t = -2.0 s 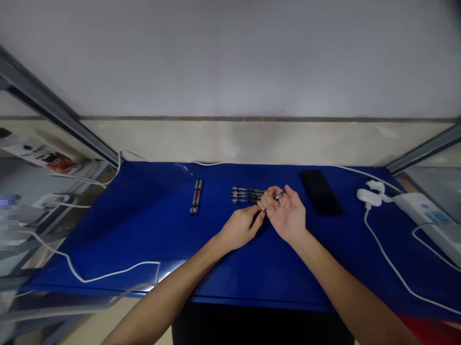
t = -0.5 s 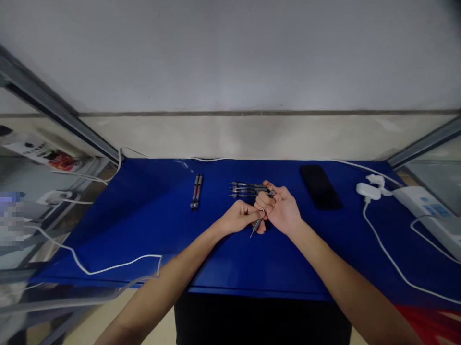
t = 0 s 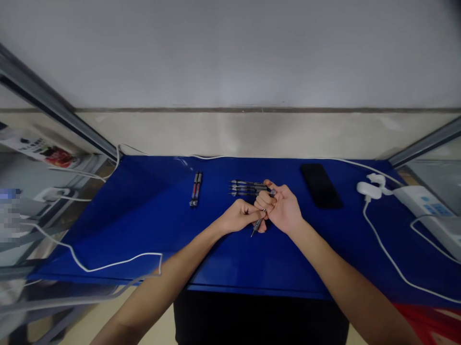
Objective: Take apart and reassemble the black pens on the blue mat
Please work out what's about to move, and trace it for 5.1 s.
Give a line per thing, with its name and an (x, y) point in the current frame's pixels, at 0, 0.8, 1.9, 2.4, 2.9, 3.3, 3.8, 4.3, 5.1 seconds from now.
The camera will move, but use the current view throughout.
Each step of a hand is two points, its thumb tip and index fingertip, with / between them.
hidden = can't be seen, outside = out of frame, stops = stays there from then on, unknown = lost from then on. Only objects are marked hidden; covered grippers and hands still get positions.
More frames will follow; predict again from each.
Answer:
black gel pen: (263, 212) (263, 208) (268, 210) (262, 195) (264, 199) (262, 198) (262, 196) (264, 199) (265, 200)
left hand: (267, 213)/(267, 229) (267, 210)/(268, 220) (268, 217)/(269, 222) (260, 202)/(262, 205) (268, 213)/(266, 217) (264, 208)/(261, 220) (266, 206)/(264, 218) stops
right hand: (272, 187)/(269, 186) (275, 180)/(265, 183) (279, 182)/(273, 182) (283, 173)/(269, 176) (265, 185)/(275, 178) (259, 192)/(273, 177) stops

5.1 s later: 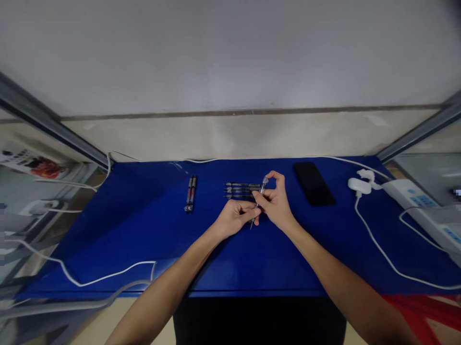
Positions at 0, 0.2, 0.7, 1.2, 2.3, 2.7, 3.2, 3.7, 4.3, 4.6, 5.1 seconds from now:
black gel pen: (259, 201) (263, 198) (227, 187) (222, 195) (220, 205) (225, 202) (237, 198) (235, 200) (221, 195) (219, 202) (221, 204)
left hand: (262, 210)/(259, 224) (262, 211)/(260, 218) (219, 175)/(224, 179) (211, 174)/(215, 181) (207, 179)/(213, 186) (218, 177)/(220, 180) (228, 181)/(233, 183) (228, 183)/(231, 189) (204, 171)/(210, 177) (207, 173)/(214, 181) (211, 176)/(217, 184)
right hand: (255, 193)/(265, 180) (262, 186)/(269, 171) (242, 206)/(235, 208) (238, 213)/(228, 211) (231, 215)/(231, 224) (229, 218)/(227, 217) (238, 204)/(234, 203) (240, 201)/(240, 214) (235, 214)/(227, 198) (232, 218)/(222, 208) (229, 224)/(221, 213)

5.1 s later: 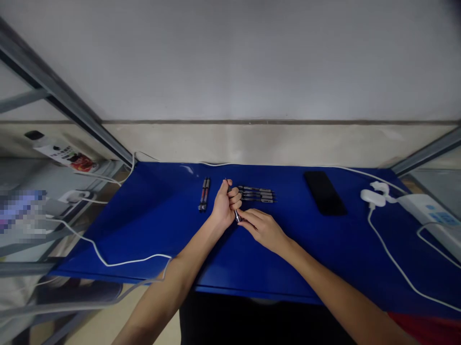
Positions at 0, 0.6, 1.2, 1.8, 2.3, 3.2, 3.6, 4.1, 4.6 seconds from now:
black gel pen: (234, 204) (235, 204) (235, 203) (242, 204) (244, 210) (247, 206) stops
left hand: (226, 178)/(231, 185) (229, 179)/(234, 187) (228, 177)/(232, 186) (238, 181)/(241, 189) (241, 183)/(244, 193) (245, 184)/(252, 189) stops
right hand: (241, 224)/(234, 213) (242, 225)/(236, 218) (242, 224)/(239, 217) (243, 215)/(253, 227) (242, 215)/(244, 228) (245, 212)/(246, 222) stops

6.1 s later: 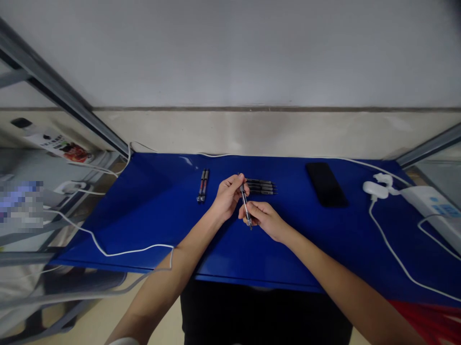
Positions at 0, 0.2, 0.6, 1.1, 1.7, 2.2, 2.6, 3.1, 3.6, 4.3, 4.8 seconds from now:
black gel pen: (245, 203) (244, 204) (235, 193) (237, 189) (191, 169) (158, 155) stops
black gel pen: (259, 194) (259, 194) (259, 194) (259, 194) (259, 194) (259, 194) (259, 194) (259, 194) (259, 194) (267, 186) (257, 185)
left hand: (244, 174)/(246, 182) (242, 173)/(243, 182) (233, 168)/(238, 175) (241, 173)/(247, 172) (163, 147)/(156, 136) (232, 176)/(236, 172) (250, 194)/(254, 193) (253, 191)/(254, 189) stops
right hand: (246, 203)/(240, 218) (247, 204)/(235, 209) (238, 223)/(232, 202) (241, 216)/(236, 197) (246, 212)/(236, 200) (255, 196)/(251, 199) (259, 196)/(259, 195) (263, 193)/(258, 190) (263, 193)/(257, 193) (266, 188)/(261, 193) (262, 192)/(263, 175)

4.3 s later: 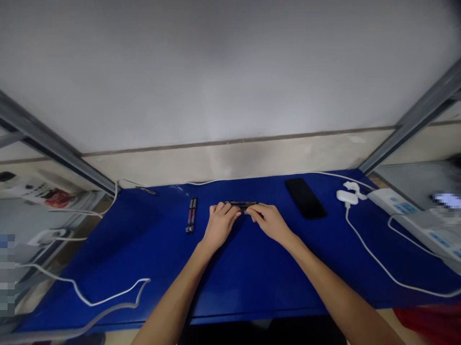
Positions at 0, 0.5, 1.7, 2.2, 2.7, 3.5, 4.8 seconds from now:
black gel pen: (243, 211) (238, 211) (232, 204) (235, 205) stops
clear and black pen cap: hidden (252, 209) (262, 196) stops
left hand: (239, 212)/(240, 212) (238, 211)/(239, 212) (224, 205)/(223, 211) (233, 207)/(227, 213) (234, 208)/(233, 208) (234, 207)/(232, 205) (228, 204)/(229, 212)
right hand: (249, 210)/(246, 215) (246, 215)/(245, 198) (265, 195)/(262, 195) (263, 197)/(259, 208) (255, 203)/(254, 203) (253, 205)/(253, 204) (254, 203)/(254, 212)

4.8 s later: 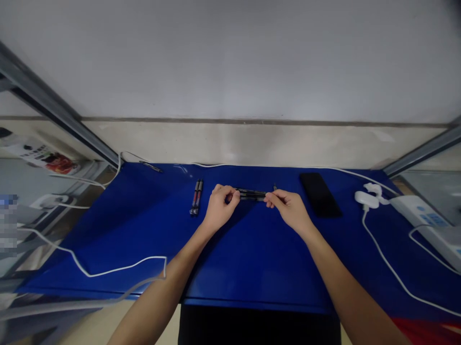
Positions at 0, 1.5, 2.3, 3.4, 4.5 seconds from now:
black gel pen: (250, 194) (252, 194) (249, 198) (227, 187) (249, 223)
clear and black pen cap: hidden hidden hidden (274, 192) (261, 200)
left hand: (238, 192)/(237, 200) (241, 193)/(240, 201) (250, 204)/(242, 204) (228, 181)/(230, 191) (260, 208)/(263, 219)
right hand: (267, 194)/(265, 203) (268, 193)/(264, 204) (258, 201)/(257, 214) (279, 195)/(276, 186) (263, 196)/(262, 200)

